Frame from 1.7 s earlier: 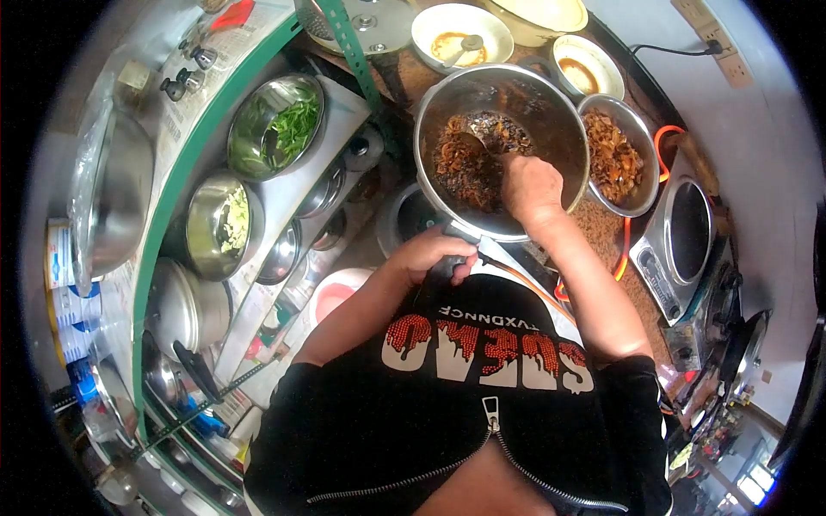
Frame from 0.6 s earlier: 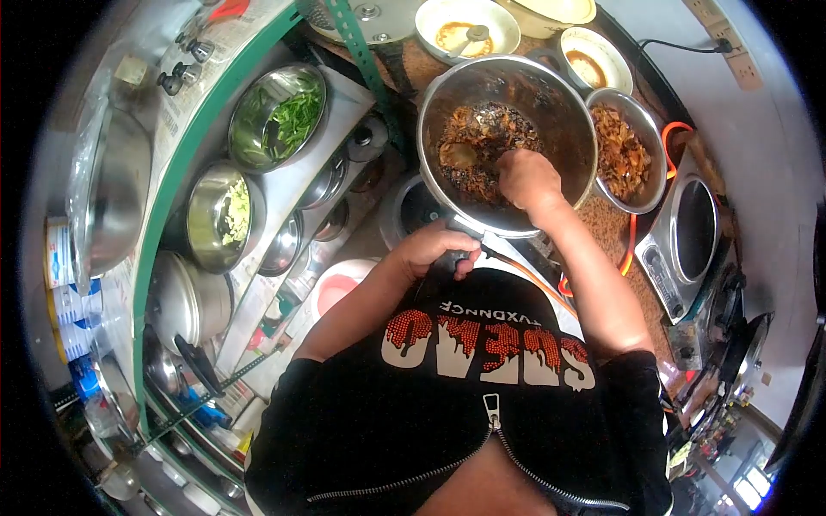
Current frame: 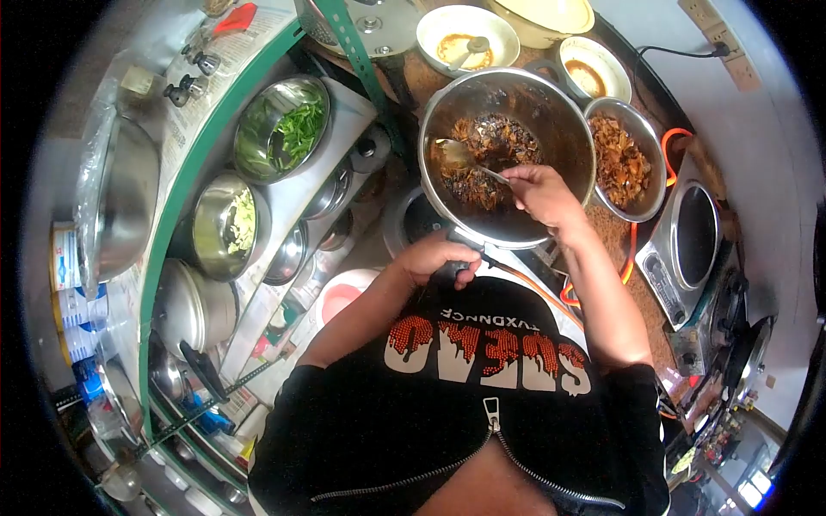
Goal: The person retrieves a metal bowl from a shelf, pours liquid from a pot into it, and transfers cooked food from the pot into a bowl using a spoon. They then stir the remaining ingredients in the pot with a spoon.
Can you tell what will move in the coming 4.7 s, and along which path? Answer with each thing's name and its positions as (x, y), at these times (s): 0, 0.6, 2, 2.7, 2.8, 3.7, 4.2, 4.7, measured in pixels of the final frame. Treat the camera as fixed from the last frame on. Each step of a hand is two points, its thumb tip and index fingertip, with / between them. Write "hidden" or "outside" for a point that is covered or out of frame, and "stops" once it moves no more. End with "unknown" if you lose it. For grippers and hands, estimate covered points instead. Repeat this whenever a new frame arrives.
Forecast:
steel pressure cooker pot: (506, 159) (508, 156) (503, 157) (508, 154) (510, 152) (538, 144) stops
long metal spoon: (478, 166) (535, 192) (603, 230) (530, 162) (530, 157) (539, 169) (539, 180) (540, 177)
left hand: (476, 256)/(482, 253) (474, 255)/(480, 252) (479, 247)/(475, 251) (478, 250)/(476, 252) (483, 247)/(479, 248) (506, 236)/(506, 235) stops
right hand: (512, 185)/(500, 182) (595, 215)/(578, 207) (655, 194)/(640, 190) (564, 185)/(558, 167) (557, 179)/(557, 169) (552, 192)/(552, 197) (619, 191)/(619, 186) (641, 200)/(638, 203)

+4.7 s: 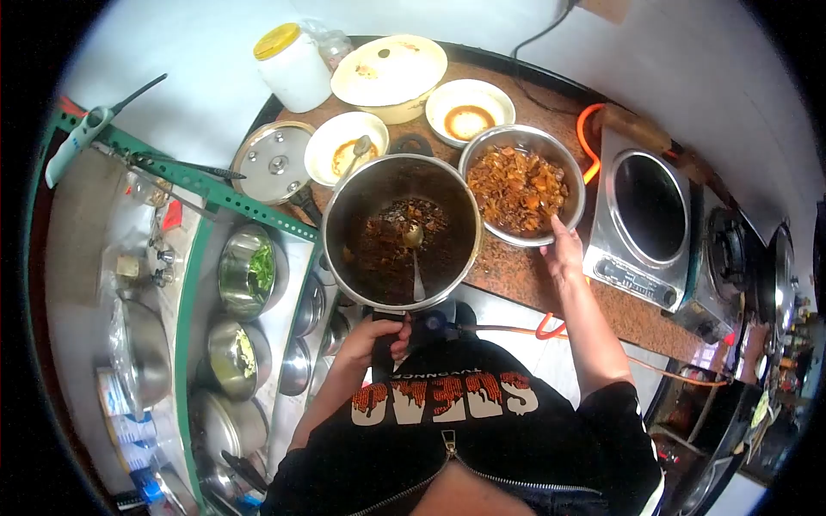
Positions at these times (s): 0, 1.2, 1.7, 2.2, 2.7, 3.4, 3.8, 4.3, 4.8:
steel pressure cooker pot: (401, 233) (398, 240) (388, 257) (337, 310) (322, 346) (336, 375) (335, 380) (331, 372) (325, 368)
long metal spoon: (416, 259) (415, 263) (405, 277) (363, 326) (348, 355) (359, 384) (359, 389) (351, 381) (349, 378)
steel bowl of braised meat: (521, 184) (519, 188) (518, 187) (465, 208) (433, 208) stops
white bowl with light sauce smears: (346, 147) (346, 147) (346, 147) (346, 147) (346, 147) (344, 150) (349, 149) (332, 140) (310, 141)
short metal spoon: (355, 156) (355, 156) (355, 156) (355, 156) (355, 156) (354, 160) (357, 159) (341, 150) (316, 154)
left hand: (398, 324)/(408, 319) (395, 332)/(406, 325) (390, 355)/(399, 351) (368, 398)/(376, 403) (366, 414)/(375, 414) (390, 433)/(393, 425) (387, 433)/(391, 426) (380, 429)/(384, 424) (369, 415)/(374, 411)
right hand: (555, 215)/(555, 218) (560, 217)/(563, 215) (559, 217)/(563, 213) (517, 227)/(519, 221) (483, 203)/(493, 211) (371, 134)/(378, 145) (374, 137)/(380, 144) (362, 130)/(365, 138) (345, 138)/(349, 145)

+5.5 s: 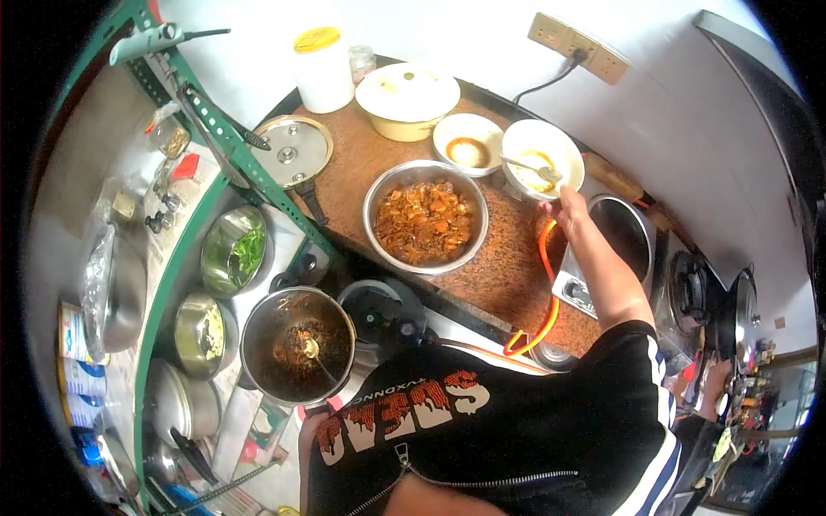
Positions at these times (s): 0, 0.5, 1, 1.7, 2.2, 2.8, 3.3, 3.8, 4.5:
steel bowl of braised meat: (425, 217) (425, 217) (425, 217) (399, 203) (364, 172) (354, 162) stops
white bowl with light sauce smears: (542, 159) (540, 174) stops
white bowl with brown sauce ring: (469, 143) (469, 143) (469, 143) (469, 143) (469, 143) (469, 143) (469, 143) (466, 146) (439, 168)
left hand: (328, 406)/(333, 404) (332, 413)/(337, 411) (337, 411)/(339, 405) (339, 411)/(343, 411) (339, 413)/(347, 420) (344, 413)/(352, 419) (351, 413)/(357, 418) (348, 413)/(353, 418) (349, 410)/(353, 412)
right hand: (561, 185)/(552, 186) (545, 185)/(542, 188) (547, 188)/(538, 194) (438, 216)/(429, 226) (393, 181)/(395, 186) (478, 175)/(476, 178) (479, 166)/(476, 161) (480, 161)/(474, 162) (455, 189)/(450, 187)

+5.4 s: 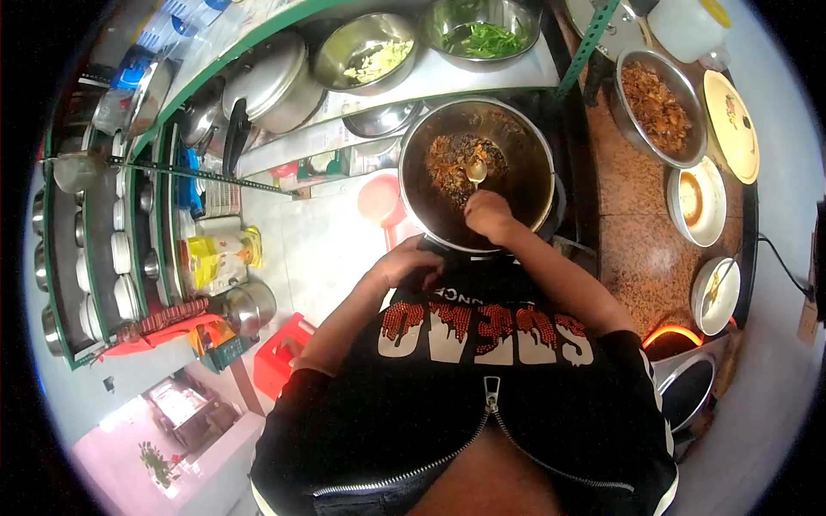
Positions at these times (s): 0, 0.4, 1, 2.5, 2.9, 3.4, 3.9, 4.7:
long metal spoon: (476, 182) (501, 195) (483, 219) (486, 213) (488, 218) (492, 208) (482, 212) (490, 200)
left hand: (441, 261)/(444, 259) (446, 263)/(443, 265) (445, 273)/(451, 263) (445, 277)/(452, 258) (454, 268)/(455, 264) stops
right hand: (469, 215)/(473, 212) (525, 195)/(520, 184) (509, 226)/(495, 220) (512, 222)/(505, 218) (517, 226)/(515, 225) (515, 223)/(514, 222) (505, 217)/(499, 214) (518, 215)/(511, 207)

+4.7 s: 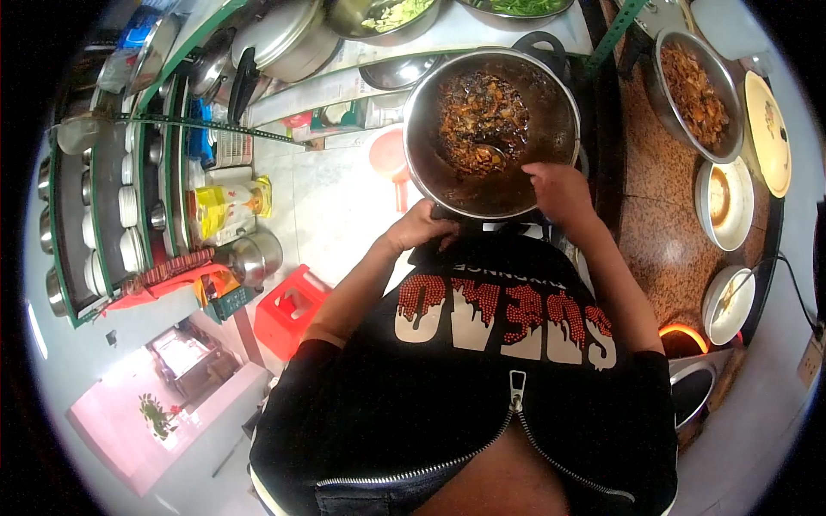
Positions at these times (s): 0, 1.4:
long metal spoon: (507, 161) (529, 138)
right hand: (536, 181)/(530, 172) (545, 157)/(546, 144)

